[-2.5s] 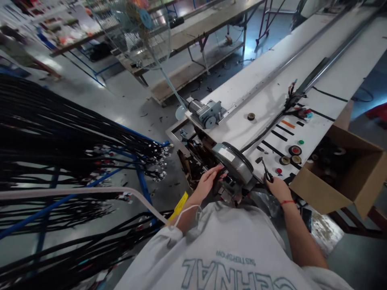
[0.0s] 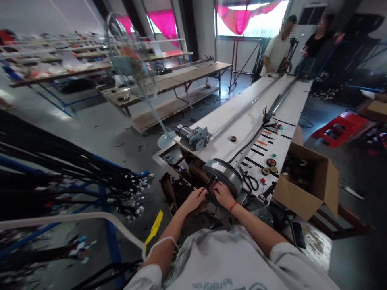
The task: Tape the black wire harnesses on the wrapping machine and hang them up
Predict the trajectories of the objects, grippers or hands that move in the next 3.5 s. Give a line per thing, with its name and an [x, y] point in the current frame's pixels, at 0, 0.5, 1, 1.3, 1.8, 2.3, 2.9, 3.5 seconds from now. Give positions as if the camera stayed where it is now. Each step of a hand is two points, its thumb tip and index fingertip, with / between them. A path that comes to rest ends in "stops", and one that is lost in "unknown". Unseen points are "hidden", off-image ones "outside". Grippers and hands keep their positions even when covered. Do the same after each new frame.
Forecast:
left hand: [208, 191]/[208, 197] [208, 199]/[209, 197] [200, 216]/[199, 222] [199, 218]/[198, 223] [206, 203]/[206, 210] unknown
right hand: [214, 191]/[212, 193] [204, 188]/[203, 179] [262, 179]/[273, 185] stops

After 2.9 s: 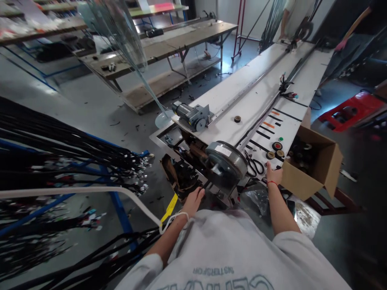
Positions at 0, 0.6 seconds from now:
left hand: [204, 190]/[204, 196] [212, 180]/[212, 189]

